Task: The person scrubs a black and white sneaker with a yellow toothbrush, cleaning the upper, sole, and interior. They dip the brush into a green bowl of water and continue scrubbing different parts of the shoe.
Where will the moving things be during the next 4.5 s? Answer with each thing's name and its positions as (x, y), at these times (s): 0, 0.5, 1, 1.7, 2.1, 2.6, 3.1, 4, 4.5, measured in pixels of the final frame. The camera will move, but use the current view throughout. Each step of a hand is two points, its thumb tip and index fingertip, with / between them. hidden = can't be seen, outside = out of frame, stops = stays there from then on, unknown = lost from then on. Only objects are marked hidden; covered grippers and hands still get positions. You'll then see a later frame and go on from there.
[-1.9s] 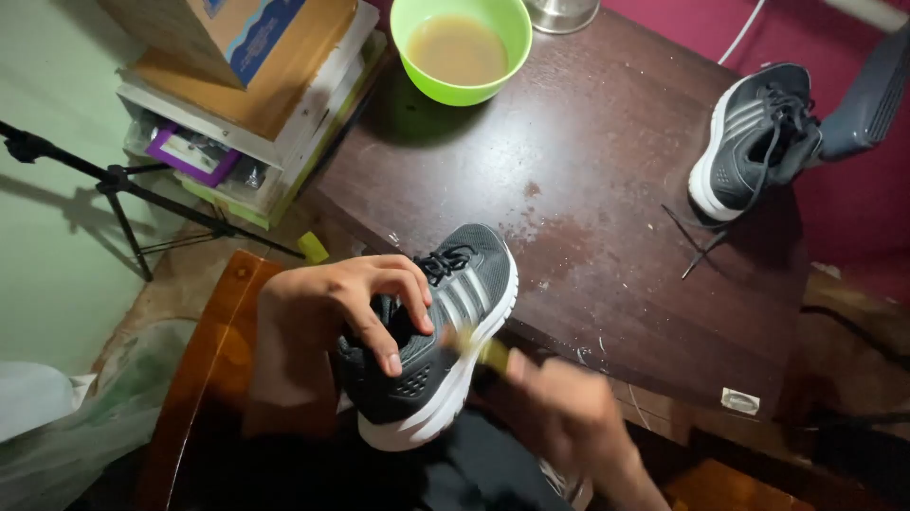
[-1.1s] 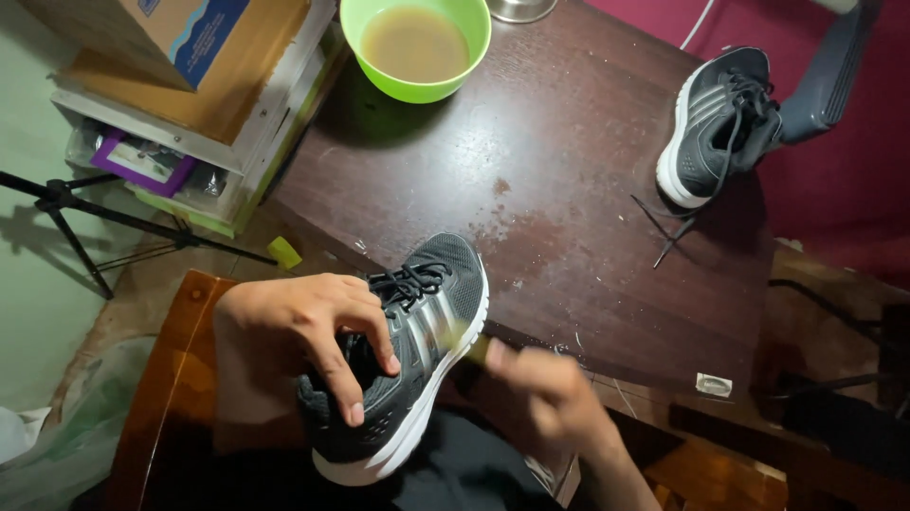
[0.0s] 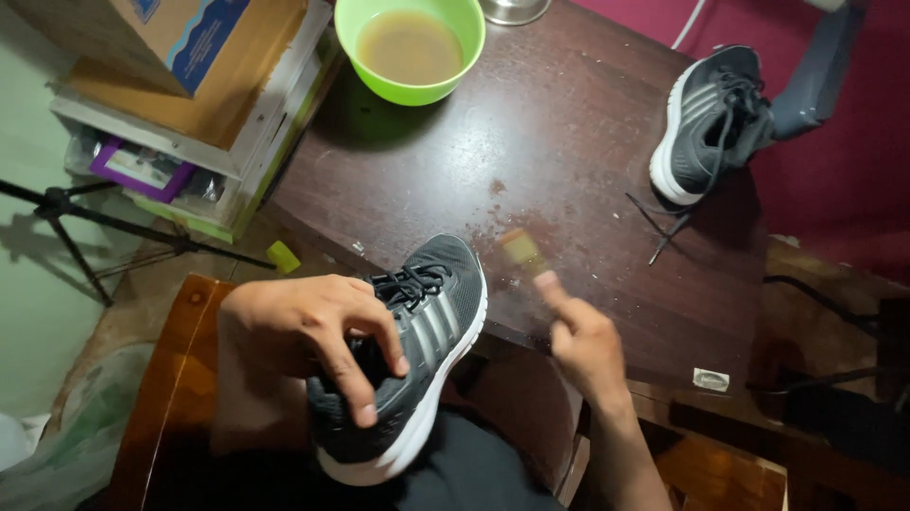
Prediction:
black and white sneaker: (405, 355) (473, 256) (477, 256) stops
yellow toothbrush: (535, 267) (629, 338) (574, 353) (547, 397) (552, 365) (559, 309) (659, 355) (574, 309) (559, 269)
left hand: (326, 396)/(363, 419) (475, 330)/(528, 360) (467, 336)/(517, 358) (455, 295)/(459, 291) (448, 313)/(474, 316) (475, 294)/(468, 297) (501, 314)/(502, 303) (462, 348)/(474, 270) (439, 344)/(444, 328)
right hand: (568, 328)/(541, 275) (620, 379)/(636, 344) (573, 400)/(579, 359) (511, 439)/(514, 409) (517, 405)/(522, 377) (514, 349)/(528, 341) (605, 379)/(617, 375) (573, 350)/(557, 328) (473, 324)/(525, 307)

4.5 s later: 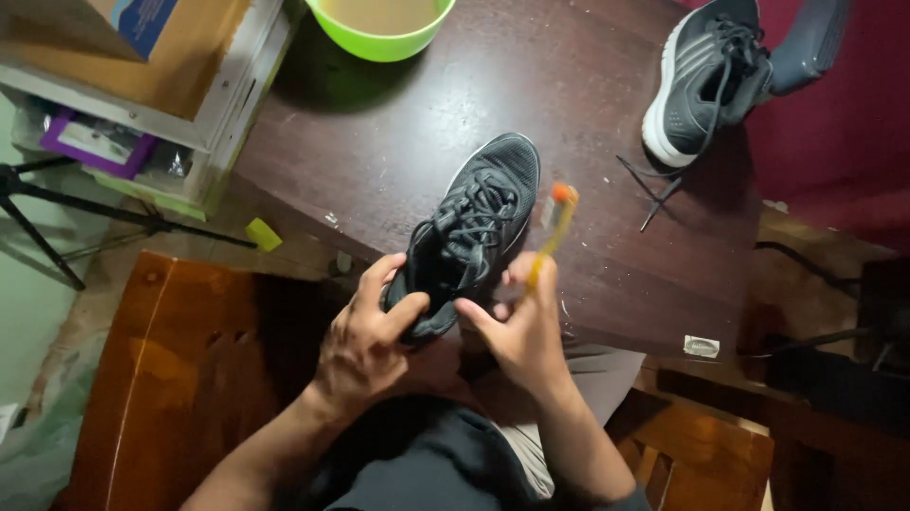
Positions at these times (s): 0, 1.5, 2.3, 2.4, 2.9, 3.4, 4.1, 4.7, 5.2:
black and white sneaker: (466, 234) (472, 224) (463, 226) (463, 220) (424, 219) (425, 228) stops
yellow toothbrush: (549, 241) (543, 237) (541, 232) (533, 234) (536, 247) (454, 265) (490, 226) (413, 298) (453, 238)
left hand: (422, 324)/(426, 307) (464, 365)/(451, 283) (461, 237)/(458, 221) (501, 270)/(462, 205) (408, 223)/(412, 166) (377, 228)/(403, 186) (376, 218)/(402, 182) stops
right hand: (458, 301)/(513, 282) (467, 289)/(512, 266) (455, 281)/(508, 262) (453, 281)/(497, 261) (526, 292)/(530, 280) (496, 324)/(471, 270) (532, 315)/(503, 235) (460, 335)/(435, 301) (476, 309)/(465, 248)

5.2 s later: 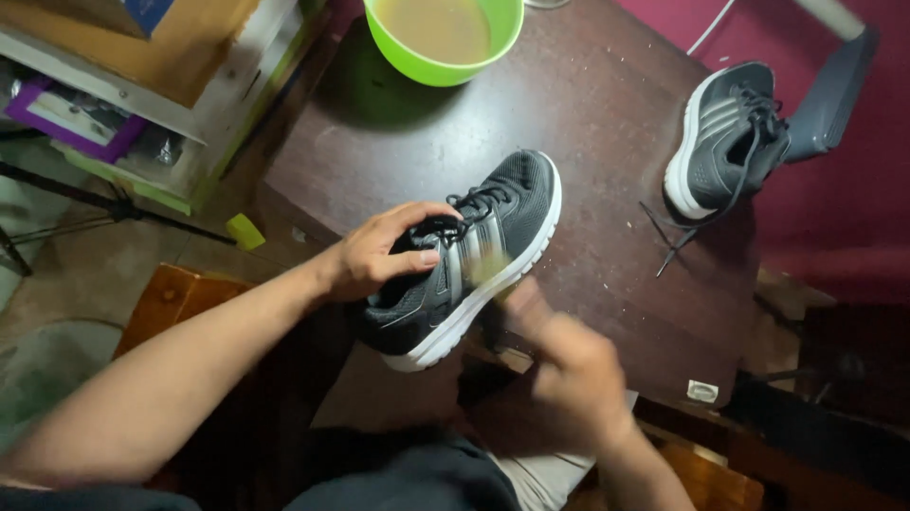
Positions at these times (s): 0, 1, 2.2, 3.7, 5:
black and white sneaker: (462, 258) (473, 276) stops
yellow toothbrush: (500, 280) (509, 313) (456, 367) (557, 282) (475, 347)
left hand: (432, 258)/(458, 221) (439, 284)/(466, 238) (437, 281)/(454, 212) (448, 289)/(465, 220) (442, 283)/(462, 230)
right hand: (518, 354)/(515, 292) (546, 360)/(511, 340) (499, 413)/(500, 407) (584, 331)/(579, 303) (529, 403)/(503, 387)

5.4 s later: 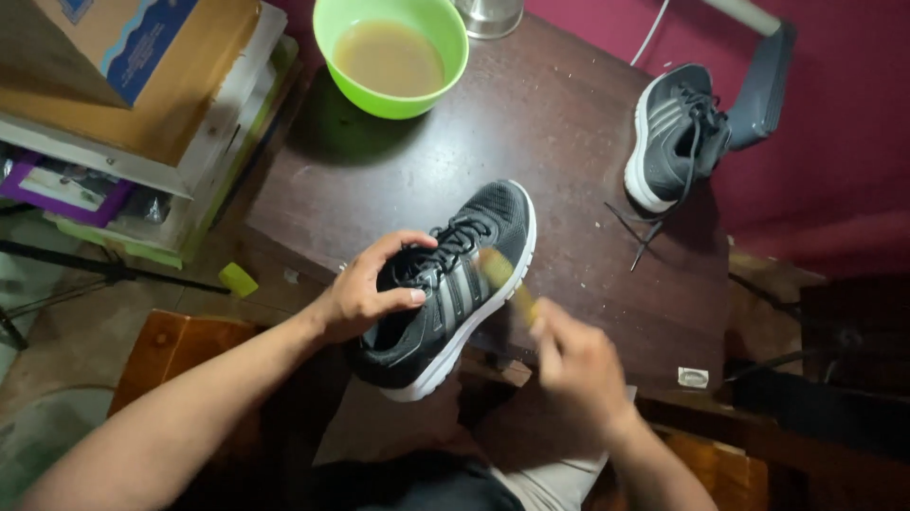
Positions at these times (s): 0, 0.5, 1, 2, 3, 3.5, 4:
black and white sneaker: (446, 290) (446, 290) (443, 288) (437, 288) (441, 293) (446, 314) (443, 310)
yellow toothbrush: (516, 292) (526, 284) (522, 292) (573, 216) (477, 358) (508, 301) (559, 254)
left hand: (418, 297)/(434, 248) (419, 298)/(434, 248) (414, 295)/(431, 245) (410, 290)/(425, 237) (390, 272)/(440, 297) (397, 290)/(456, 312) (397, 285)/(451, 310)
right hand: (542, 326)/(530, 322) (549, 323)/(536, 316) (548, 330)/(535, 313) (593, 253)/(576, 243) (517, 389)/(500, 362) (538, 353)/(530, 322) (585, 308)/(557, 298)

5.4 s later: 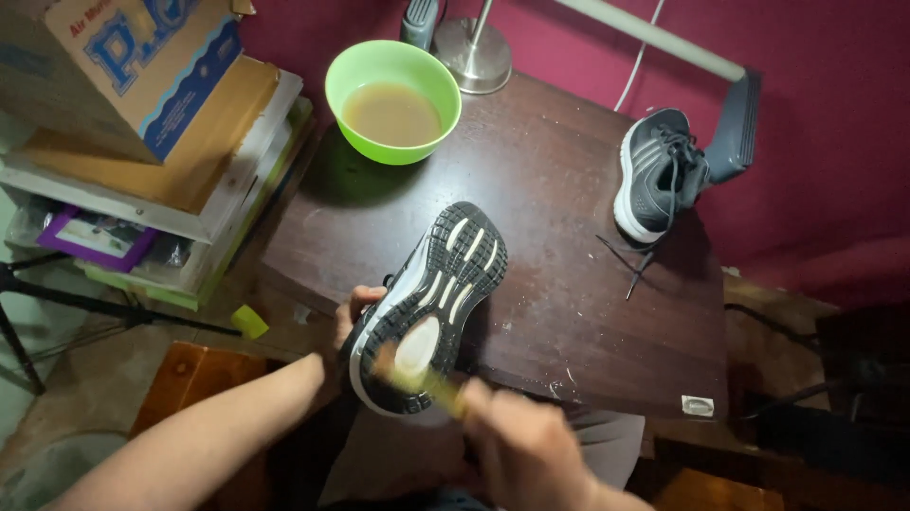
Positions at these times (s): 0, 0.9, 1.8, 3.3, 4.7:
black and white sneaker: (427, 305) (425, 295) (426, 293) (408, 263) (406, 267)
yellow toothbrush: (432, 385) (478, 375) (449, 409) (462, 377) (462, 413)
left hand: (383, 290)/(407, 300) (380, 290)/(433, 288) (378, 291)/(431, 297) (351, 270)/(344, 296) (354, 270)/(368, 283)
right hand: (478, 423)/(463, 391) (522, 417)/(504, 405) (492, 437)/(477, 405) (494, 414)/(481, 386) (486, 450)/(476, 417)

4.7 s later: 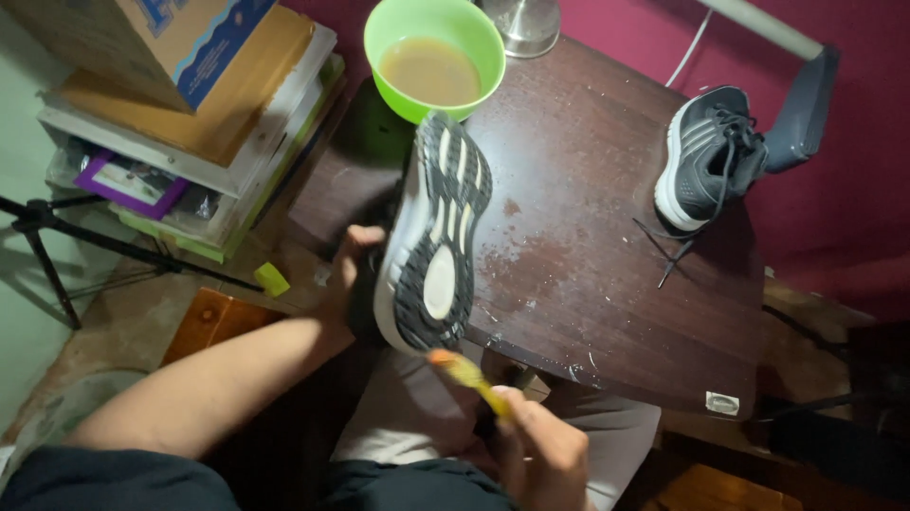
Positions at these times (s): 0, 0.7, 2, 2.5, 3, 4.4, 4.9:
black and white sneaker: (434, 234) (427, 228) (442, 279) (455, 307) (459, 311) (459, 324) (452, 318)
yellow toothbrush: (481, 386) (443, 392) (553, 325) (509, 343) (605, 262) (571, 322) (595, 276)
left hand: (381, 233)/(395, 247) (375, 227)/(417, 235) (381, 246)/(456, 257) (405, 272)/(468, 302) (414, 285)/(482, 310) (410, 288)/(454, 308) (411, 285)/(453, 298)
right hand: (504, 425)/(495, 392) (481, 426)/(466, 397) (564, 364)/(566, 337) (540, 397)/(538, 349) (620, 337)/(619, 286) (594, 369)/(585, 334) (608, 348)/(605, 296)

